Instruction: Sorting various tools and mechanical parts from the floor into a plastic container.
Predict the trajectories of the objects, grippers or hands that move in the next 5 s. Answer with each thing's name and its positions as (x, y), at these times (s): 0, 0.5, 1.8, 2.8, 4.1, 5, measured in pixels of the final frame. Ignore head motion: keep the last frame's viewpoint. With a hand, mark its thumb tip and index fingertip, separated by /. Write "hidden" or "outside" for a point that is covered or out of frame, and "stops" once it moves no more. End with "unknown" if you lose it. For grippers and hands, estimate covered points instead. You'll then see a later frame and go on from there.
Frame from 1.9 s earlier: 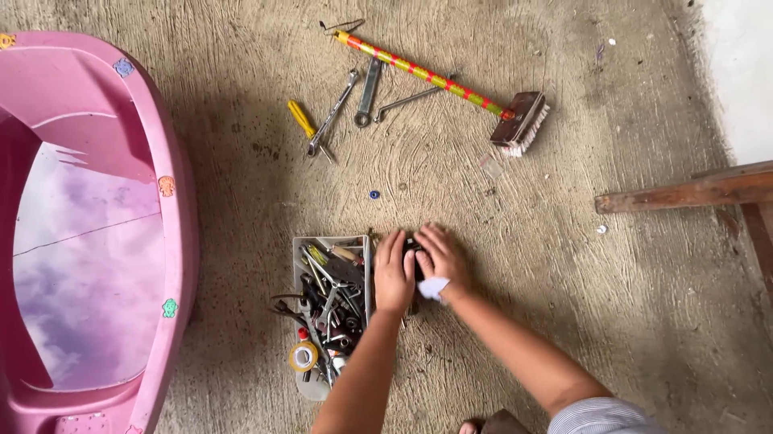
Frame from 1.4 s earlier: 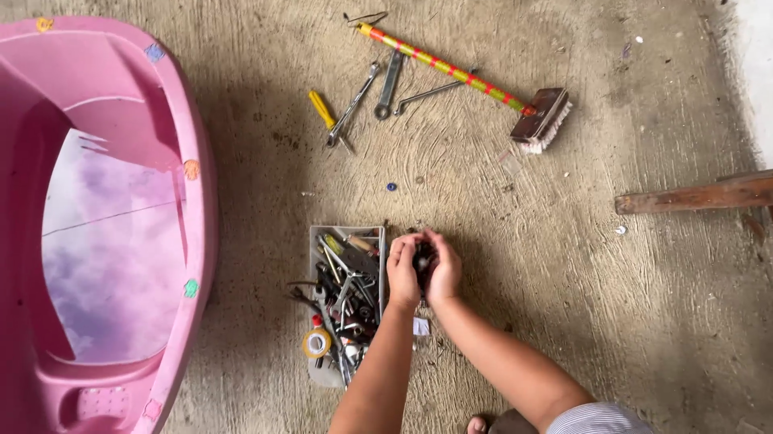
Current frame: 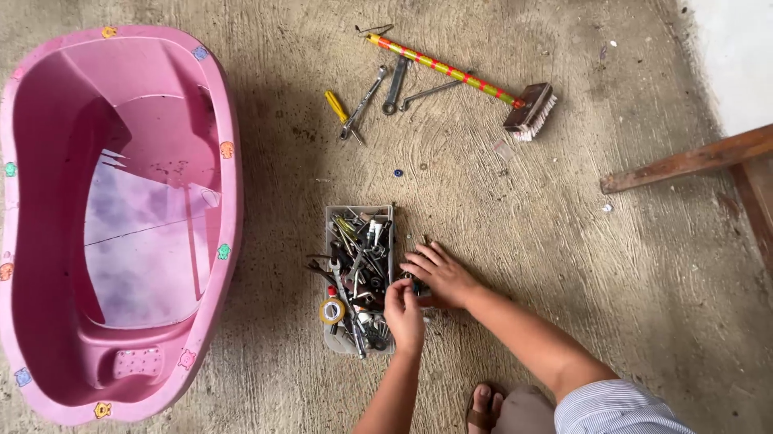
white paper scrap: (419, 288) (417, 271) hidden (339, 261) (314, 260) (314, 260)
small light blue plastic part: (412, 263) (419, 260) (315, 251) stops
dark open-end wrench: hidden hidden hidden (446, 265) (364, 271) (349, 262)
left hand: (407, 288)/(409, 281) (406, 280)/(409, 274) (408, 270)/(408, 238) (339, 269)/(338, 254) (368, 275)/(364, 263) (423, 314)/(432, 310)
right hand: (418, 302)/(405, 262) (418, 265)/(425, 253) (420, 258)/(413, 238) (426, 244)/(426, 236) (397, 320)/(392, 265) (432, 274)/(417, 268)

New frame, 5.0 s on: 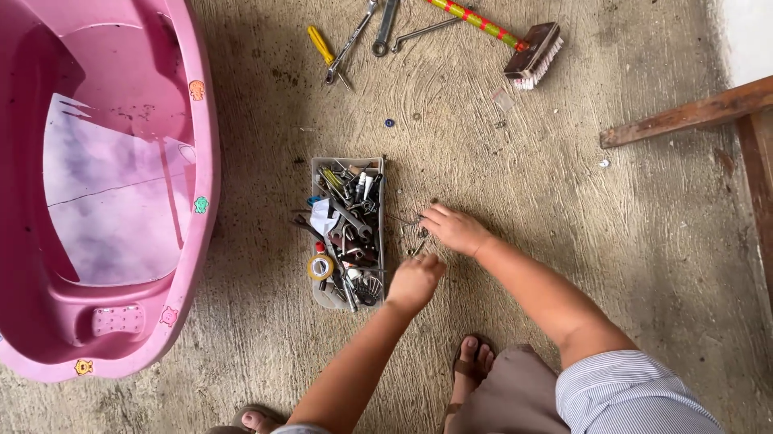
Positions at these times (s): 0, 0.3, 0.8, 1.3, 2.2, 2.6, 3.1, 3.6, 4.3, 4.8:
left hand: (425, 269)/(435, 266) (428, 283)/(431, 275) (416, 273)/(425, 265) (406, 235)/(411, 223) (412, 261)/(411, 253) (358, 227)/(354, 220) (396, 231)/(394, 226) (395, 235)/(390, 226) (336, 198)/(337, 185) (420, 270)/(420, 261)
right hand: (435, 229)/(420, 223) (428, 215)/(425, 210) (384, 190)/(380, 176) (441, 238)/(428, 226) (439, 231)/(450, 219) (449, 232)/(455, 234) (446, 237)/(443, 221) (380, 181)/(390, 175) (392, 191)/(396, 184) (422, 215)/(425, 209)

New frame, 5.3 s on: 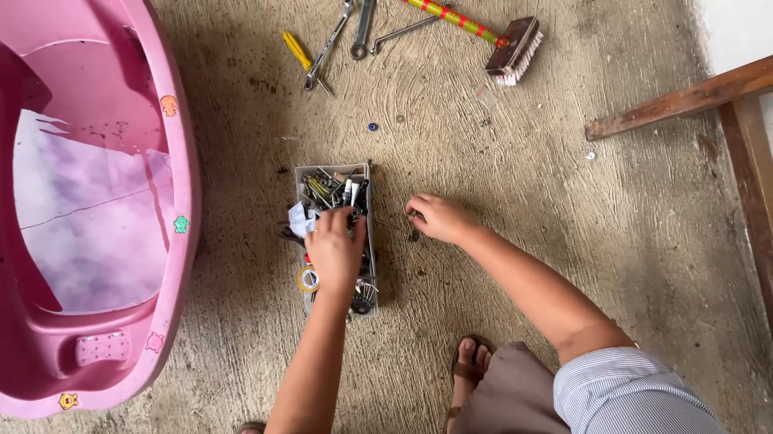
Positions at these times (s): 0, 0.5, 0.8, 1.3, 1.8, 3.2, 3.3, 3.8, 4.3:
white paper scrap: (301, 221) (301, 221) (301, 221) (301, 221) (301, 221) (301, 221) (300, 221) (294, 220) (280, 220)
round blue washer: (372, 127) (372, 127) (372, 127) (372, 127) (372, 127) (354, 163) hidden hidden hidden
small metal washer: (400, 118) (400, 118) (400, 118) (400, 118) (400, 118) (400, 118) (400, 118) (397, 123) (304, 149)
small white round part: (591, 156) (591, 156) (588, 156) (583, 157) (446, 170) hidden hidden hidden hidden
left hand: (362, 218)/(350, 211) (441, 214)/(436, 206) (475, 215)/(473, 206) (466, 203)/(462, 199) (427, 174)/(442, 174) (329, 201)/(328, 193) (320, 199)/(321, 191) (290, 228)/(281, 217) (247, 180)/(244, 170)
right hand: (410, 217)/(410, 209) (489, 162)/(492, 153) (574, 151)/(579, 134) (578, 163)/(584, 141) (451, 161)/(444, 150) (356, 160)/(351, 162) (362, 146)/(359, 141) (398, 127)/(399, 118) (297, 164)/(302, 156)

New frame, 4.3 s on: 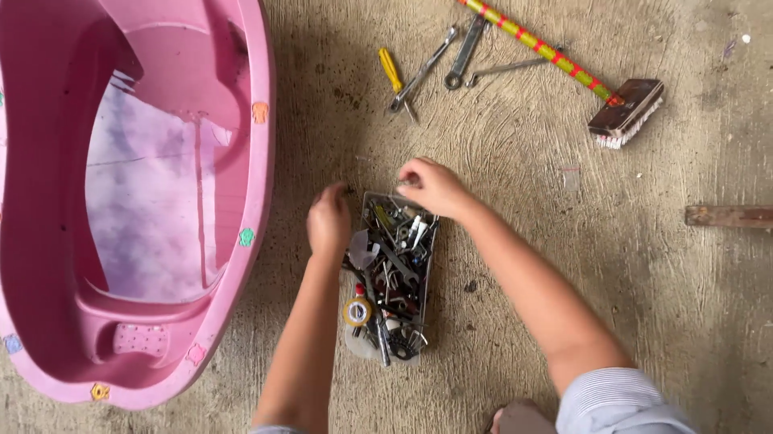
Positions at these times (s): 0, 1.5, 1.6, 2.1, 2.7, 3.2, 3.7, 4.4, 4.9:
clear plastic container of tools: (391, 277) (397, 273) (400, 274) (398, 271) (394, 267) (439, 262) (549, 260) (542, 266) (542, 266)
left hand: (337, 196)/(336, 185) (360, 279)/(358, 269) (362, 283)/(356, 273) (362, 276)/(354, 275) (357, 271)/(354, 272) (400, 261)/(393, 262) (508, 263)/(495, 264) (440, 307)/(439, 277) (428, 302)/(435, 289)
right hand: (396, 196)/(400, 188) (431, 289)/(440, 287) (433, 287)/(441, 288) (428, 283)/(441, 297) (421, 264)/(439, 272) (470, 251)/(482, 262) (581, 256)/(587, 261) (444, 214)/(428, 189) (445, 262)/(441, 253)

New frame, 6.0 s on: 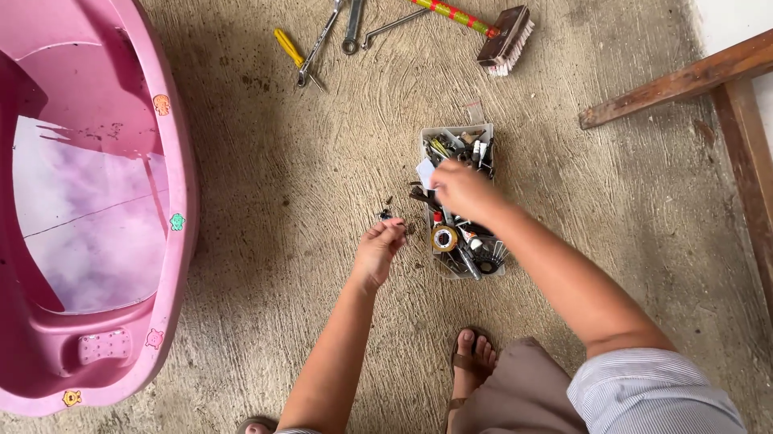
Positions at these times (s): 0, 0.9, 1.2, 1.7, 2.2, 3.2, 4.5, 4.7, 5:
yellow-handled screwdriver: (297, 58) (297, 58) (297, 58) (297, 58) (297, 58) (297, 58) (295, 38) (298, 38) (320, 37)
thin offset ring wrench: (400, 22) (400, 22) (400, 22) (400, 22) (400, 22) (400, 22) (409, 8) (403, 18) (388, 24)
left hand: (398, 227)/(400, 221) (346, 221)/(347, 217) (398, 230)/(401, 225) (379, 247)/(386, 231) (353, 235)/(353, 235) (426, 130)/(419, 117) (317, 71)/(297, 47) (311, 64)/(293, 48) (328, 52)/(321, 60)
right hand: (441, 189)/(435, 188) (388, 231)/(383, 225) (422, 213)/(419, 202) (415, 237)/(416, 238) (401, 243)/(405, 234) (434, 118)/(429, 104) (401, 20)/(394, 8) (391, 23)/(388, 17) (378, 10)/(383, 17)

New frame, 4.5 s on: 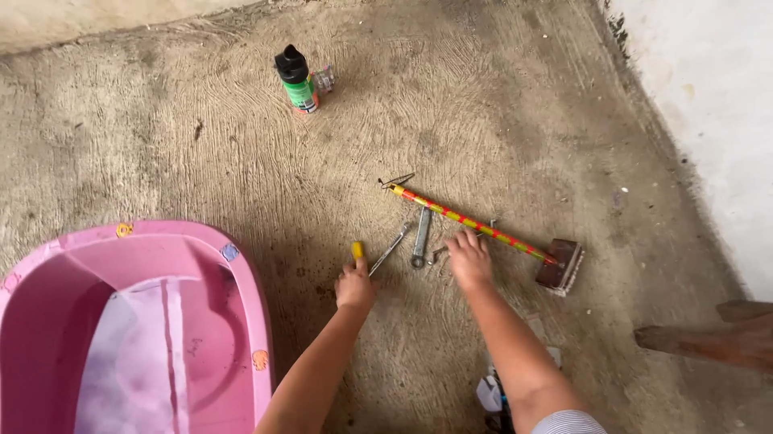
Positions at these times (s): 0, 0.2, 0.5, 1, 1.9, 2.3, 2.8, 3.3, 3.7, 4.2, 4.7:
yellow-handled screwdriver: (359, 259) (362, 261) (386, 272) (532, 315) (585, 390) (611, 426) outside (581, 426) stops
shiny socket wrench: (386, 253) (386, 257) (377, 266) (509, 329) (564, 378) (585, 409) (535, 416) (533, 410) stops
flat gray ring wrench: (422, 237) (422, 237) (422, 237) (422, 237) (413, 269) (432, 313) (438, 309) (432, 323) (428, 313) (535, 384) (527, 377)
thin offset ring wrench: (463, 241) (459, 255) (448, 268) (500, 333) (556, 395) (580, 429) hidden hidden hidden hidden hidden
left hand: (373, 282)/(357, 259) (369, 277)/(354, 261) (389, 278)/(379, 277) (474, 287)/(466, 281) (408, 278)/(397, 262) (436, 309)/(418, 294) (440, 320)/(430, 297) (445, 328)/(430, 309) (438, 308)/(424, 299) (538, 380)/(530, 369) (519, 378)/(511, 369)
right hand: (455, 252)/(449, 240) (449, 260)/(446, 253) (441, 260)/(443, 260) (513, 299)/(510, 301) (554, 362)/(548, 354) (568, 400)/(566, 395) (537, 416)/(547, 416) (550, 407)/(556, 398) (551, 402)/(559, 379) (570, 395)/(568, 380) (533, 409)/(541, 377)

